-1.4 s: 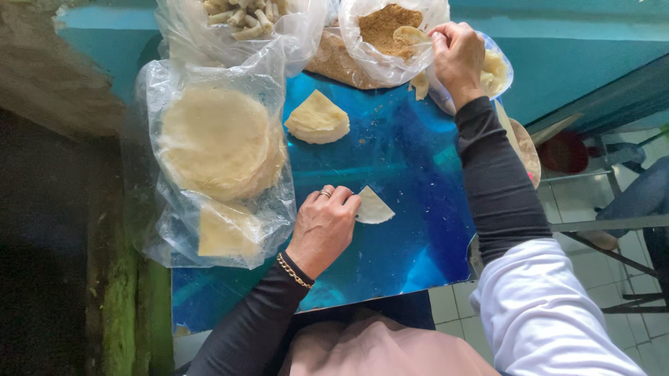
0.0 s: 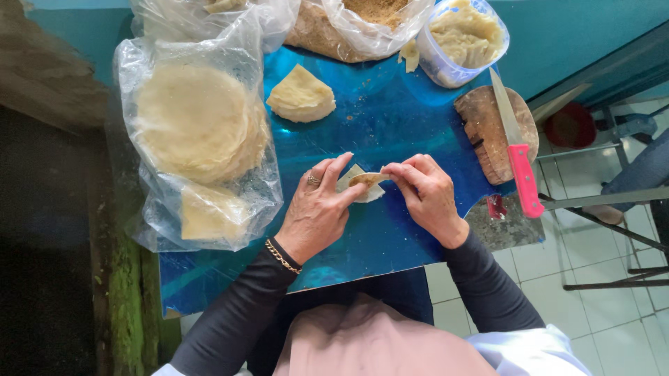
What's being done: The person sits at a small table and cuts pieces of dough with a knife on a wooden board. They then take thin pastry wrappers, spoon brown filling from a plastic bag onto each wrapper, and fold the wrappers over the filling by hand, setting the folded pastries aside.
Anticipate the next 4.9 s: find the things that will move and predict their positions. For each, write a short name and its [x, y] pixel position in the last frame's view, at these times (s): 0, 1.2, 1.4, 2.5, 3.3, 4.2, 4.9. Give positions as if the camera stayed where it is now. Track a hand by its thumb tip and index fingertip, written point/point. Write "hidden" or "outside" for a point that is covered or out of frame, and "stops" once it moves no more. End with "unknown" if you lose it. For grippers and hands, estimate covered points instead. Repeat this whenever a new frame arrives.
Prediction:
small pale plastic spoon: [368, 179] [374, 13] [380, 12] stops
left hand: [341, 206]/[363, 186] [332, 191]/[323, 185] [335, 192]/[326, 189] [351, 204]/[353, 191] [355, 192]/[353, 191] [349, 185]/[348, 187] [349, 191]/[348, 187]
right hand: [393, 175]/[387, 167] [383, 3]/[392, 4] [382, 175]/[392, 174] [372, 204]/[368, 190] [361, 191]/[365, 182] [363, 190]/[364, 185] [357, 197]/[362, 192]

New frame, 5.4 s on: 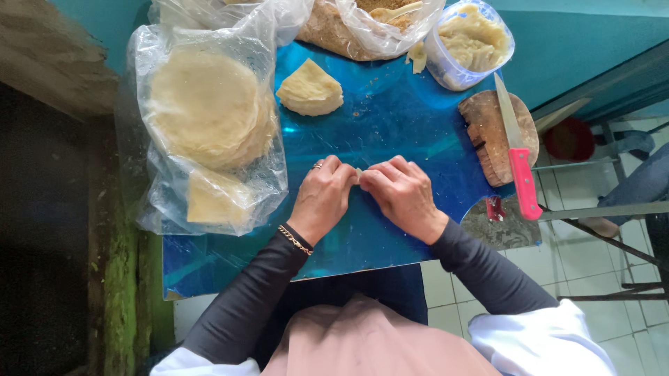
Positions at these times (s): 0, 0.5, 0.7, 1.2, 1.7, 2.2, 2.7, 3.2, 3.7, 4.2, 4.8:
triangular pastry wrapper: [358, 175] [346, 163] [347, 122] [304, 77] hidden hidden hidden hidden hidden hidden hidden
triangular pastry wrapper: hidden hidden hidden hidden hidden [293, 78] [369, 110] [373, 173] [368, 172] stops
left hand: [353, 180]/[351, 176] [333, 170]/[339, 152] [327, 176]/[337, 159] [327, 184]/[331, 175] [324, 185]/[327, 179] [320, 157]/[319, 127] [317, 154]/[317, 114] [344, 199]/[354, 184] stops
right hand: [363, 186]/[364, 179] [354, 187]/[353, 156] [348, 114]/[346, 104] [299, 63]/[313, 59] outside [300, 75]/[303, 72] [377, 118]/[375, 117] [447, 104]/[459, 75] [456, 89]/[461, 75] [391, 167]/[364, 155] [411, 130]/[392, 122]

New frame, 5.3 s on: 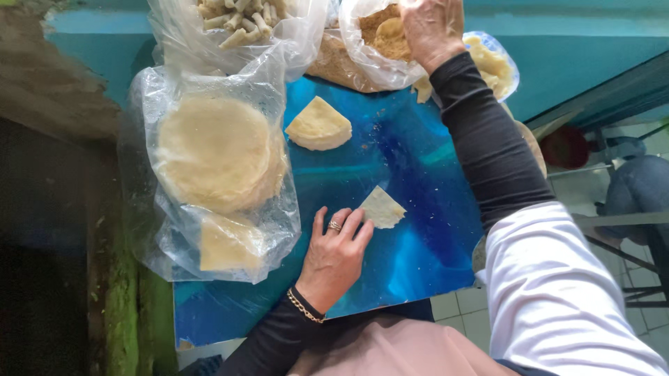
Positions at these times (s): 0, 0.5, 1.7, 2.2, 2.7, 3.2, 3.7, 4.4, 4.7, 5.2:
small pale plastic spoon: [391, 30] [405, 26] [398, 215] [416, 164] hidden hidden hidden hidden hidden hidden
triangular pastry wrapper: [382, 209] [388, 211] [395, 222] [392, 221] [384, 217] [391, 225] [391, 228] [388, 228] [388, 220] [387, 215]
left hand: [359, 243]/[369, 223] [364, 244]/[376, 224] [375, 245]/[395, 223] [366, 230]/[370, 220] [362, 223]/[358, 220] [374, 226]/[367, 225] [378, 244]/[379, 230] [378, 242]/[383, 240] [377, 227]/[377, 227] [376, 212]/[369, 202]
right hand: [409, 23]/[407, 21] [427, 21]/[435, 26] [419, 215]/[418, 213] [445, 165]/[440, 162] unknown

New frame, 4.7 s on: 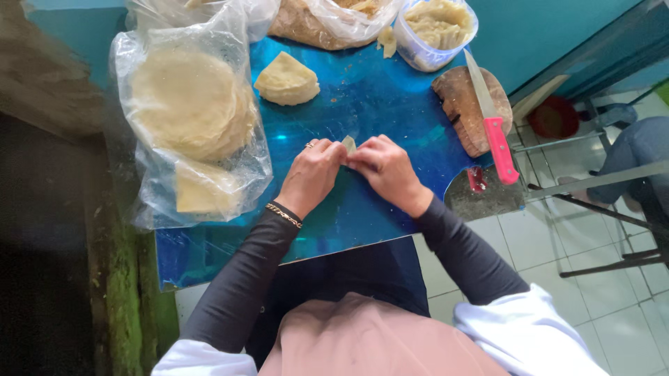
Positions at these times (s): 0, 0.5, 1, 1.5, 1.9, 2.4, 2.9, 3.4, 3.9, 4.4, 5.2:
triangular pastry wrapper: [348, 150] [347, 145] [349, 145] [347, 140] [345, 140] [342, 139] [327, 113] hidden hidden hidden hidden
triangular pastry wrapper: hidden hidden hidden hidden hidden hidden hidden hidden hidden [269, 61] [302, 40]
left hand: [339, 159]/[339, 158] [338, 146]/[331, 137] [344, 151]/[342, 150] [343, 151]/[342, 150] [342, 152]/[341, 139] [339, 147]/[338, 136] [312, 134]/[320, 121] [311, 148]/[318, 136] [306, 132]/[311, 116] [299, 135]/[294, 100] [300, 125]/[290, 80]
right hand: [350, 165]/[352, 157] [350, 164]/[351, 155] [353, 150]/[356, 143] [350, 145]/[353, 141] [352, 145]/[356, 142] [353, 141]/[348, 133] [334, 125]/[329, 103] outside [273, 77]/[269, 69] [273, 74]/[273, 69] [313, 28]/[308, 25]

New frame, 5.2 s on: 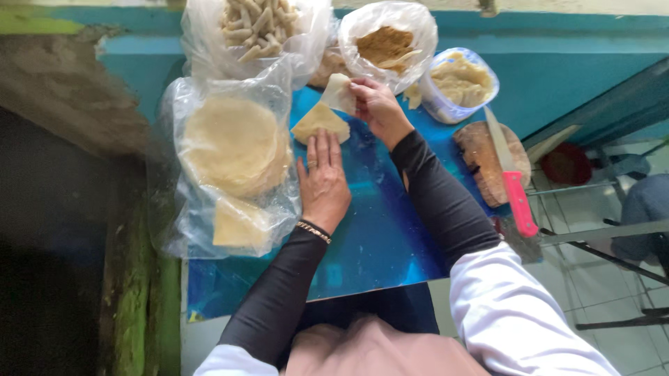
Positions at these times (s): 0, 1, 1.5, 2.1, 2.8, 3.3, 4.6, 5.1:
small pale plastic spoon: [397, 61] [397, 61] [397, 61] [397, 61] [397, 61] [372, 56] [393, 214] [407, 172]
triangular pastry wrapper: [340, 94] [384, 213] [381, 213] [382, 215] [381, 210] [376, 203] [386, 217] [385, 214]
left hand: [334, 171]/[330, 132] [364, 235]/[371, 224] [365, 233]/[366, 228] [364, 233]/[368, 228] [362, 231]/[365, 224] [359, 227]/[361, 220] [371, 236]/[385, 215] [364, 224]/[368, 214]
right hand: [351, 85]/[346, 82] [448, 124]/[454, 108] [448, 139]/[439, 130] [403, 197]/[380, 193] [429, 93]/[425, 80] [389, 45]/[388, 46] [414, 214]/[413, 209] [438, 170]/[433, 170]

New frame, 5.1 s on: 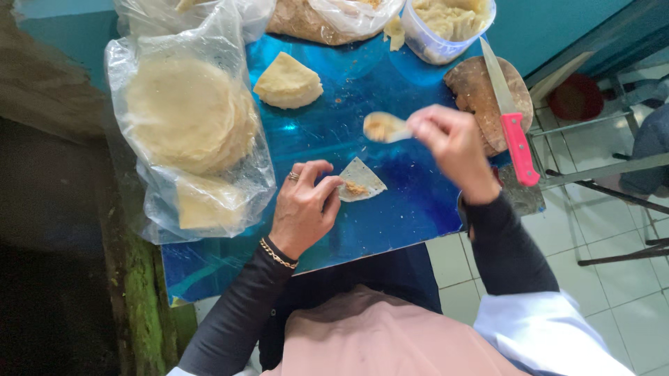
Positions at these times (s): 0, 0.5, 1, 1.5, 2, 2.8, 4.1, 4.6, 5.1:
triangular pastry wrapper: [359, 181] [350, 176] [358, 183] [353, 185] [354, 175] [352, 172] [345, 162] [335, 152] hidden
left hand: [337, 194]/[340, 182] [331, 190]/[324, 184] [341, 193]/[332, 193] [347, 207]/[348, 192] [348, 181]/[346, 177] [348, 178]/[345, 179] [343, 164]/[338, 161] [333, 159]/[328, 140] [317, 155]/[320, 147]

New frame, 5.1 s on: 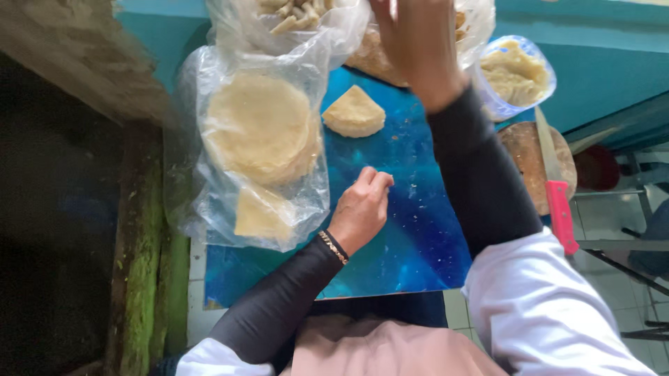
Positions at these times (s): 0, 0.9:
left hand: [385, 190]/[389, 183] [381, 175]/[386, 151]
right hand: [377, 10]/[384, 16] [362, 119]/[360, 111]

